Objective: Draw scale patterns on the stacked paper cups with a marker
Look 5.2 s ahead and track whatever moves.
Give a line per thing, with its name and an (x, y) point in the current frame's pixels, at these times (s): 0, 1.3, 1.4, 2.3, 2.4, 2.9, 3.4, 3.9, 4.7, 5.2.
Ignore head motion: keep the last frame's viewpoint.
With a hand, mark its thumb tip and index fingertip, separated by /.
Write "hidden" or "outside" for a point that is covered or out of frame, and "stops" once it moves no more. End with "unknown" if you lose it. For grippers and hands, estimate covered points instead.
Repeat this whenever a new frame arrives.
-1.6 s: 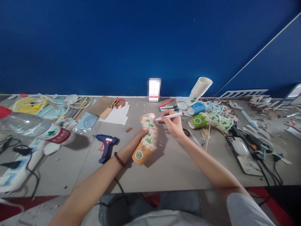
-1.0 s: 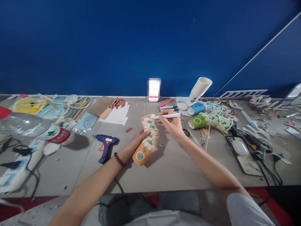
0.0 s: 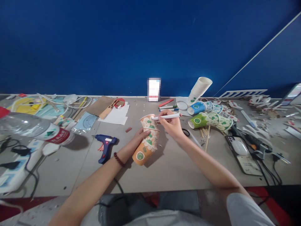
left hand: (153, 130)/(155, 127) (153, 130)/(155, 124) (153, 130)/(155, 124) (153, 130)/(155, 125) (153, 130)/(155, 124) (153, 130)/(155, 124) (153, 130)/(155, 125) (152, 131)/(154, 127) (149, 130)/(158, 133) (150, 131)/(156, 131)

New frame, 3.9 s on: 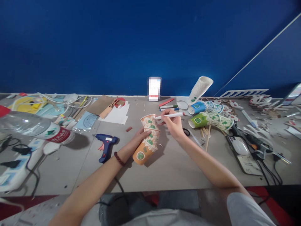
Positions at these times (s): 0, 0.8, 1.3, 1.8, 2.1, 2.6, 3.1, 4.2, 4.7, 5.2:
left hand: (153, 130)/(154, 126) (149, 130)/(158, 133) (150, 131)/(157, 131) stops

